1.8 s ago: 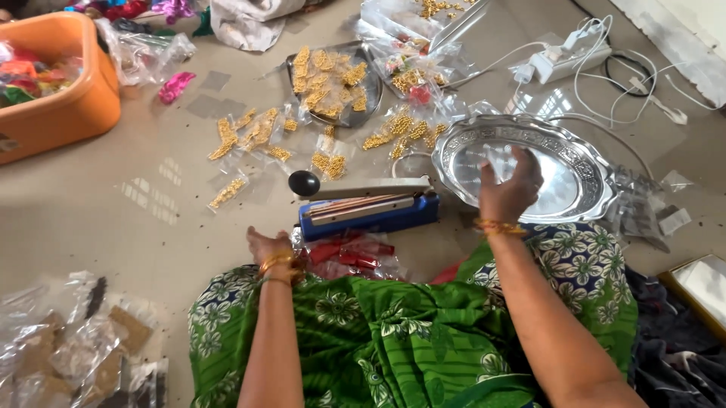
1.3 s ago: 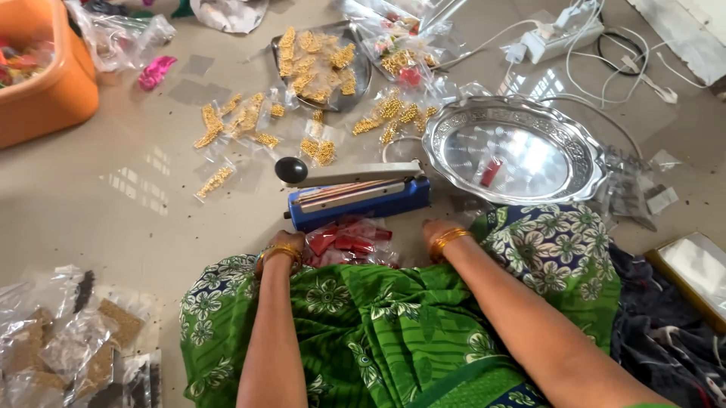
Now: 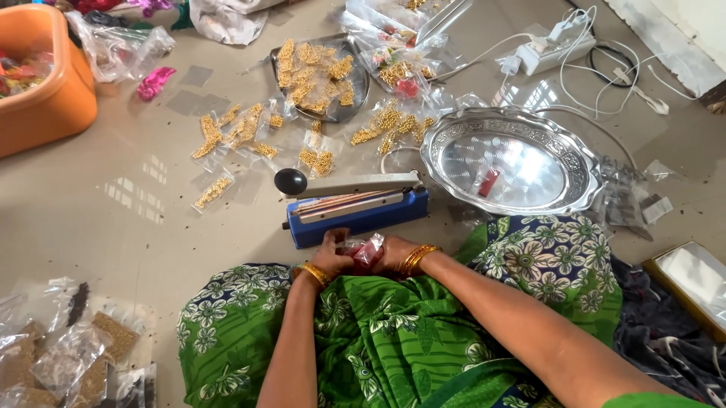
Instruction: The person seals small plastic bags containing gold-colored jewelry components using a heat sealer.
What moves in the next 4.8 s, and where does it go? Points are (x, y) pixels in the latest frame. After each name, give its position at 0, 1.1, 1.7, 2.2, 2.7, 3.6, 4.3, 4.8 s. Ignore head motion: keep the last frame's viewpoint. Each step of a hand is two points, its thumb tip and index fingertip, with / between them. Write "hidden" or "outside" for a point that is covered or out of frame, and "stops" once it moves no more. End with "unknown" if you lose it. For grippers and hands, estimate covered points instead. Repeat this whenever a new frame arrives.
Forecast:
large bunch of red packets: (363, 252) (504, 161) (499, 158) (498, 157) (495, 158) (499, 167) stops
small bunch of red packets: hidden (373, 266) (380, 260) (394, 264) (395, 258) (396, 245) (483, 158) hidden
left hand: (356, 260)/(345, 230) (425, 329)/(400, 312) (376, 266)/(333, 240) (399, 281)/(378, 248) (402, 279)/(404, 267) (394, 259)/(385, 238) (391, 292)/(389, 286) (357, 268)/(353, 259)
right hand: (373, 274)/(370, 262) (524, 136)/(529, 144) (534, 187)/(536, 172) (522, 192)/(524, 176) (519, 164)/(553, 160) (402, 239)/(398, 232) (467, 155)/(472, 145) (397, 242)/(380, 238)

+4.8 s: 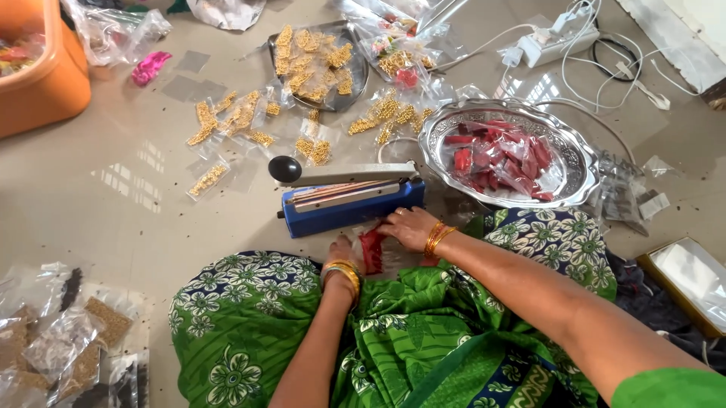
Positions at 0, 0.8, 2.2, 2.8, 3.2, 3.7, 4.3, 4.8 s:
large bunch of red packets: (503, 159) (503, 159) (503, 159) (503, 159) (503, 159) (503, 159) (606, 146) (656, 188)
ornate oval silver tray: (508, 153) (508, 153) (508, 153) (508, 153) (508, 153) (508, 166) (613, 141) (664, 190)
left hand: (357, 261)/(354, 252) (372, 265)/(360, 251) (333, 216)/(377, 219) (418, 293)/(425, 284) (422, 294)/(420, 288) (416, 300)/(413, 296) (412, 304)/(411, 300) (403, 310)/(404, 303)
right hand: (398, 236)/(382, 231) (395, 234)/(397, 226) (377, 245)/(372, 235) (532, 152)/(544, 135) (570, 179)/(590, 165) (556, 219)/(555, 206) (590, 229)/(591, 215) (603, 216)/(613, 212)

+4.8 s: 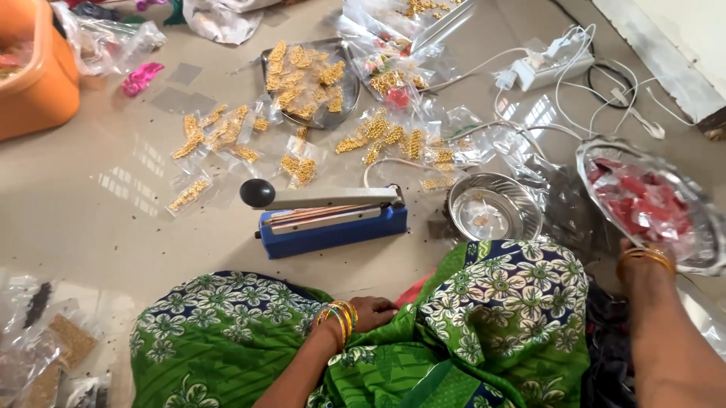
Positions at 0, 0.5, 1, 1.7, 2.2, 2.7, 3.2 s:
round steel bowl: (495, 211) (495, 211) (528, 189) (535, 192) stops
left hand: (393, 315)/(395, 309) (396, 305)/(396, 300) (396, 302)/(394, 295) (397, 303)/(394, 300) (395, 307)/(396, 299) (378, 302)/(407, 274) (355, 295)/(341, 249)
right hand: (593, 228)/(604, 224) (580, 205)/(567, 216) (552, 212)/(551, 218) (560, 221)/(552, 214) (534, 269)/(545, 235) (525, 314)/(547, 267) (463, 358)/(458, 306)

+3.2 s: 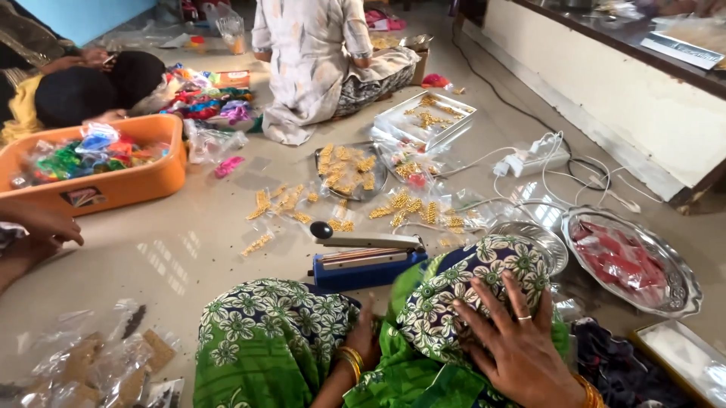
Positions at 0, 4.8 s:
left hand: (379, 334)/(368, 292) (410, 317)/(398, 316)

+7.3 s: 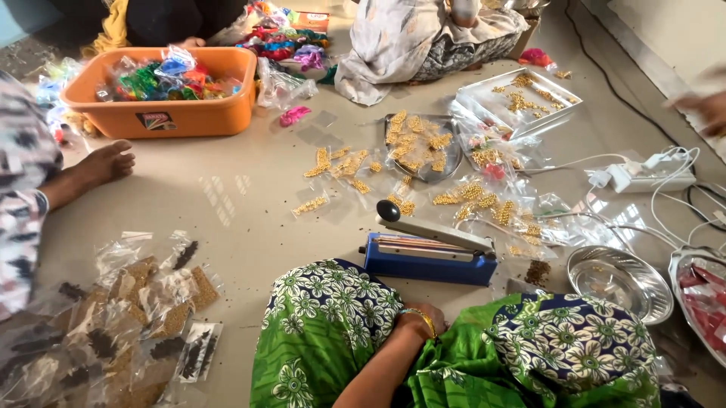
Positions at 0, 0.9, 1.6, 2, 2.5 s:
clear packet of gold beads: (447, 198) (447, 198) (447, 198) (438, 193) (427, 186)
left hand: (451, 323)/(436, 321) (442, 319)/(441, 309) (370, 240)/(357, 247) (365, 193)/(358, 193) (367, 188)/(365, 186)
right hand: (675, 134)/(659, 135) (449, 341)/(452, 337) (477, 222)/(477, 228) (422, 200)/(434, 177) (442, 181)/(443, 180)

